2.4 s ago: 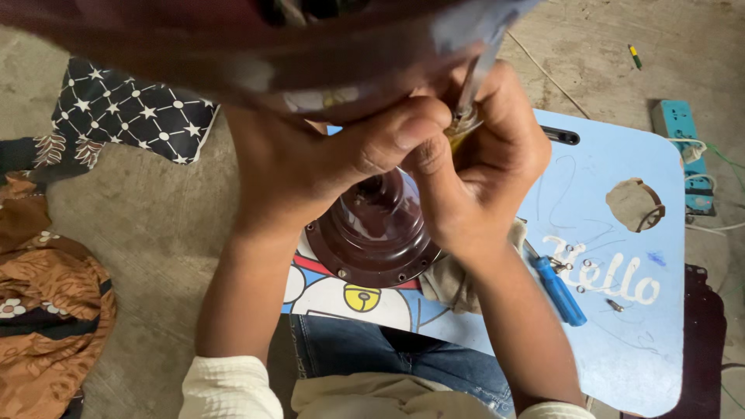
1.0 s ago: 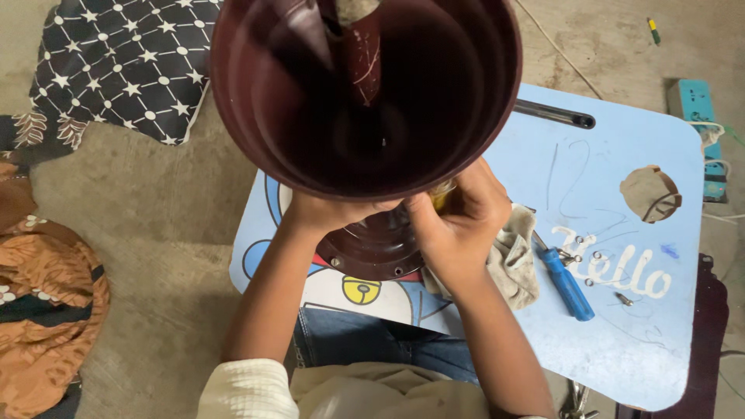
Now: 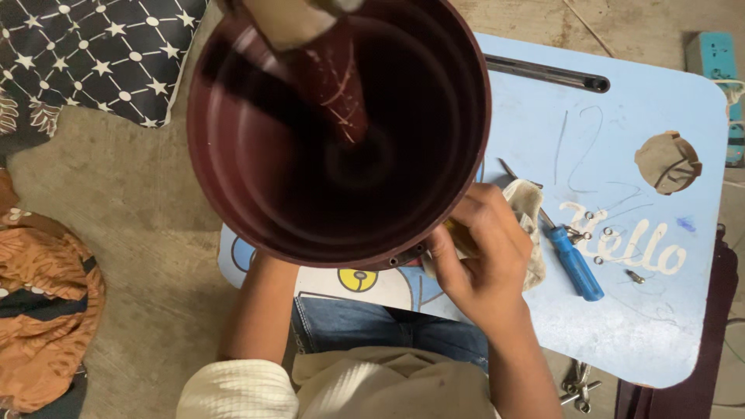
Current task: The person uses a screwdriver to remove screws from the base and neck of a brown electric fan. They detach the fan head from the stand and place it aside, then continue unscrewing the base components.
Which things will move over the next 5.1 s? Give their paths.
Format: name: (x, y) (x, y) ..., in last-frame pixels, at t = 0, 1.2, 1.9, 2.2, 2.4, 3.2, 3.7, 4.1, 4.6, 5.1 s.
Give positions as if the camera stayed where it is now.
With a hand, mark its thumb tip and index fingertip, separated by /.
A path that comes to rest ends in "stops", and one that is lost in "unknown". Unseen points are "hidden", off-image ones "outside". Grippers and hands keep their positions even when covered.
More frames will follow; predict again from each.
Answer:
brown ceiling fan motor with downrod and canopies: (343, 140) (424, 198) (393, 115) (383, 68) (380, 14) (343, 94) (348, 67) (345, 69) (348, 81) (366, 109)
yellow-handled flat screwdriver: (456, 230) hidden hidden (487, 233) (491, 230) hidden hidden hidden hidden hidden
left hand: (354, 180)/(324, 135) (411, 201)/(377, 140) (400, 158)/(314, 70) (406, 106)/outside (434, 115)/outside (311, 133)/(287, 84) (339, 106)/(308, 59) (335, 105)/(302, 58) (323, 127)/(288, 82) (322, 134)/(286, 86)
right hand: (427, 219)/(439, 201) (488, 239)/(512, 214) (477, 235)/(491, 218) (468, 234)/(481, 218) (469, 226)/(482, 204) (416, 146)/(444, 136) (418, 132)/(435, 126) (429, 125)/(458, 95) (467, 175)/(468, 152) (518, 204)/(514, 181)

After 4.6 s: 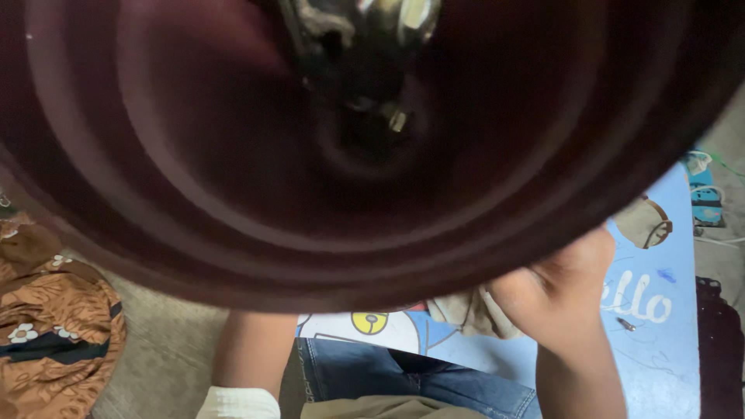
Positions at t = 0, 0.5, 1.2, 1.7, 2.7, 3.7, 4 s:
brown ceiling fan motor with downrod and canopies: (367, 145) (383, 171) (382, 168) (382, 173) (404, 128) (386, 181) (404, 191)
yellow-handled flat screwdriver: hidden hidden hidden hidden hidden (579, 282) (543, 276)
left hand: (341, 188)/(308, 144) (340, 194)/(306, 149) (343, 191)/(306, 144) (342, 187)/(302, 139) (386, 174)/(351, 125) (390, 245)/(361, 194) (411, 315)/(283, 213)
right hand: (484, 241)/(485, 218) (532, 265)/(529, 243) (545, 281)/(554, 274) (556, 289)/(565, 281) (587, 244)/(547, 222) (567, 290)/(546, 258) (511, 283)/(501, 251)

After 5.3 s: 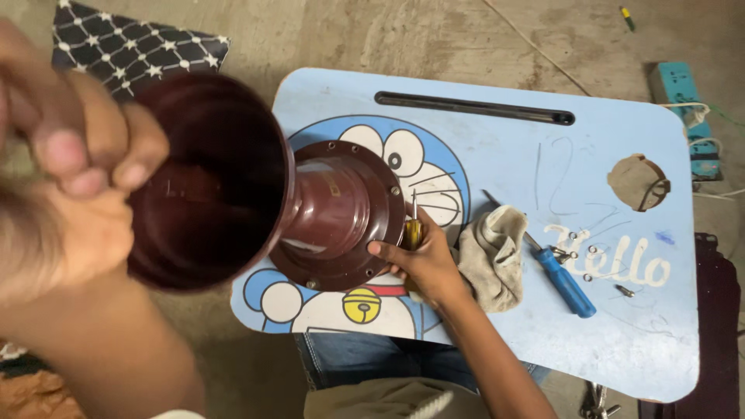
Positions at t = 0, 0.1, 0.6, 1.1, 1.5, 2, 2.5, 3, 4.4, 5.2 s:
brown ceiling fan motor with downrod and canopies: (285, 204) (291, 204) (378, 208) (350, 217) (326, 221) (282, 219) (283, 210) (306, 198) (320, 211) (329, 200)
yellow-handled flat screwdriver: (413, 229) (429, 228) (544, 246) (534, 241) (524, 241) (493, 195) (432, 123) (430, 101) (444, 174) (347, 261)
left hand: outside/(29, 141) outside/(32, 160) (33, 165)/(70, 165) (9, 206)/(52, 219) outside/(22, 225) (4, 229)/(53, 247) (79, 268)/(115, 277) (153, 268)/(169, 276) (292, 288)/(245, 253) (308, 298)/(262, 280)
right hand: (370, 248)/(388, 205) (383, 245)/(401, 207) (489, 246)/(517, 200) (475, 246)/(510, 192) (462, 244)/(503, 187) (429, 215)/(463, 152) (393, 169)/(404, 102) (398, 145)/(399, 82) (402, 189)/(426, 133) (346, 280)/(338, 251)

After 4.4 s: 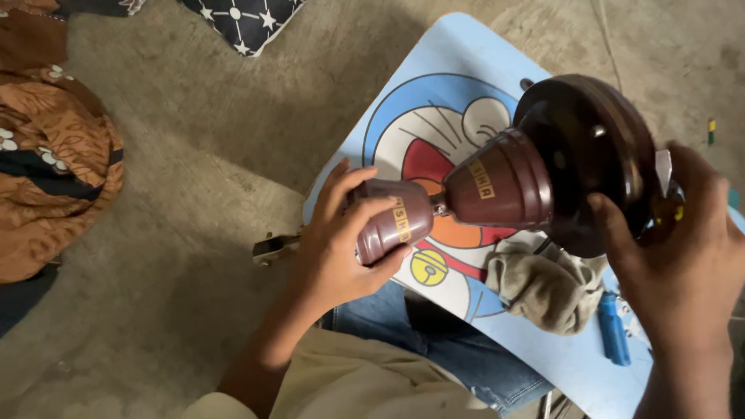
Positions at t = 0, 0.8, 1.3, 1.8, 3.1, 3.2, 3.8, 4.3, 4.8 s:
brown ceiling fan motor with downrod and canopies: (495, 186) (511, 180) (508, 176) (511, 175) (506, 176) (506, 179) (505, 171) stops
yellow-handled flat screwdriver: (666, 204) (480, 244) (484, 240) (483, 231) (492, 240) (481, 231) (502, 233) (474, 235) (520, 242)
left hand: (407, 249)/(392, 195) (422, 264)/(406, 230) (427, 259)/(412, 228) (429, 263)/(417, 235) stops
right hand: (588, 199)/(671, 160) (468, 261)/(475, 230) (477, 253)/(478, 223) (502, 267)/(504, 242) (505, 256)/(507, 249) (499, 270)/(496, 250) (489, 246)/(486, 221) (467, 236)/(472, 223) (511, 266)/(527, 230)

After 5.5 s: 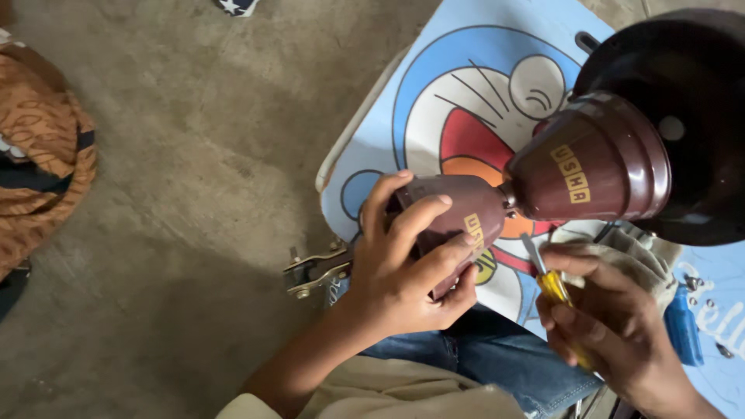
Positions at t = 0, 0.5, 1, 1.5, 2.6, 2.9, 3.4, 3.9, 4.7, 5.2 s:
brown ceiling fan motor with downrod and canopies: (576, 163) (588, 168) (587, 170) (587, 165) (591, 166) (588, 164) (585, 172) (583, 174) (593, 178) (596, 172)
yellow-handled flat screwdriver: (553, 287) (552, 275) (548, 271) (540, 264) (542, 274) (537, 264) (547, 253) (554, 257) (538, 275) (513, 256)
left hand: (468, 264)/(472, 241) (463, 268)/(466, 242) (468, 267)/(471, 243) (470, 267)/(475, 243) (467, 270)/(475, 244) (466, 267)/(472, 243) (456, 271)/(461, 248) (453, 271)/(458, 252) (458, 273)/(467, 252) (461, 272)/(466, 252)
right hand: (562, 313)/(538, 263) (568, 298)/(549, 260) (561, 293)/(546, 258) (551, 280)/(540, 252) (562, 296)/(545, 265) (552, 282)/(532, 264) (591, 279)/(563, 233) (564, 273)/(563, 232) (535, 272)/(527, 227) (511, 247)/(524, 219)

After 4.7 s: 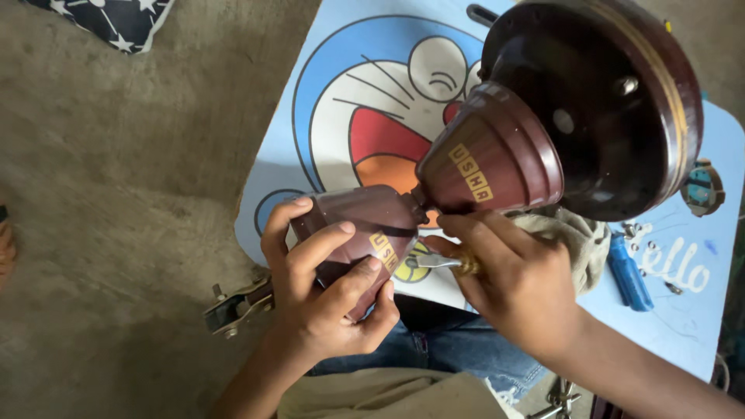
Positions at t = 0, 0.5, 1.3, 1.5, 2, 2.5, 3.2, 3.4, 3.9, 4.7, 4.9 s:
brown ceiling fan motor with downrod and canopies: (489, 157) (490, 151) (485, 148) (485, 147) (482, 147) stops
yellow-handled flat screwdriver: (462, 263) (432, 251) (422, 256) (419, 255) (423, 251) (430, 238) (436, 253) (426, 261) (438, 259) (446, 257) (436, 263)
right hand: (461, 260)/(441, 218) (430, 241)/(434, 211) (429, 231)/(431, 210) (431, 238)/(427, 210) (430, 242)/(423, 207) (430, 239)/(429, 208) (436, 246)/(428, 206) (436, 243)/(422, 210) (435, 242)/(430, 210) (438, 244)/(429, 207) (440, 247)/(426, 210)

